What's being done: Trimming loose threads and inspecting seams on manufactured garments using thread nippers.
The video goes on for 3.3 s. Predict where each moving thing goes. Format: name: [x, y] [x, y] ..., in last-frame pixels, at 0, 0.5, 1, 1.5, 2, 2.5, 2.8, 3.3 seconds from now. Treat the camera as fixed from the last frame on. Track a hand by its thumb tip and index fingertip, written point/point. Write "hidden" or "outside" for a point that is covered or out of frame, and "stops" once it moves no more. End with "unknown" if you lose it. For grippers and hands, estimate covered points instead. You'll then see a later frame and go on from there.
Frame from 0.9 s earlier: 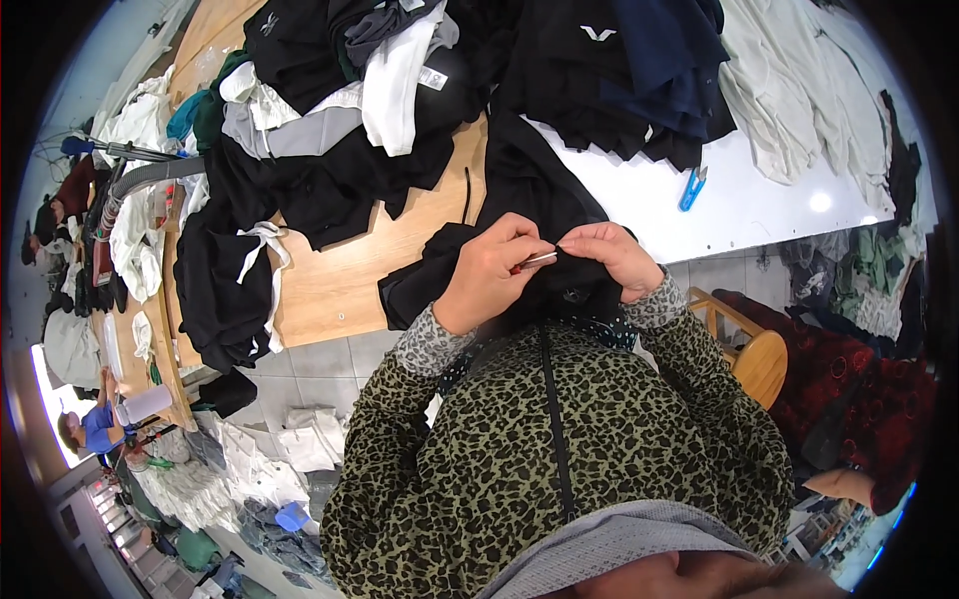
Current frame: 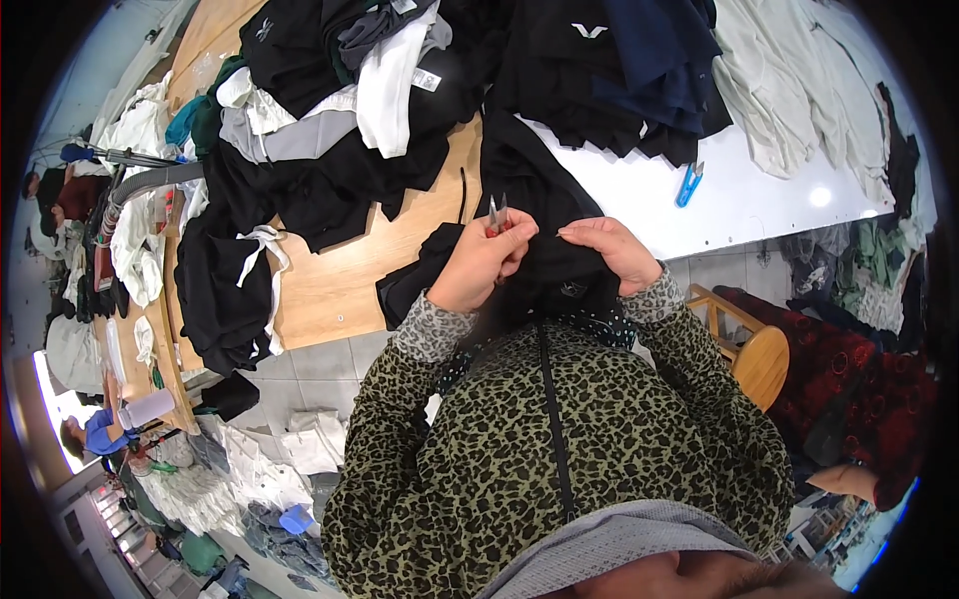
black garment: [542, 219] [523, 215] [518, 221] [523, 217] [523, 213] [523, 214] [523, 214] [530, 208]
metal thread nippers: [498, 219] [513, 286] [505, 312] hidden hidden hidden [521, 279] hidden
left hand: [532, 227]/[532, 233] [521, 268]/[519, 257] [508, 283]/[514, 270] [521, 262]/[515, 252] [538, 270]/[530, 243] [535, 261]/[522, 255] [535, 264]/[525, 259] [534, 261]/[535, 234]
right hand: [566, 231]/[554, 239] [580, 259]/[578, 250] [574, 263]/[579, 260] [569, 253]/[568, 247] [560, 276]/[553, 236] [562, 259]/[562, 241] [558, 270]/[549, 243] [553, 261]/[557, 246]

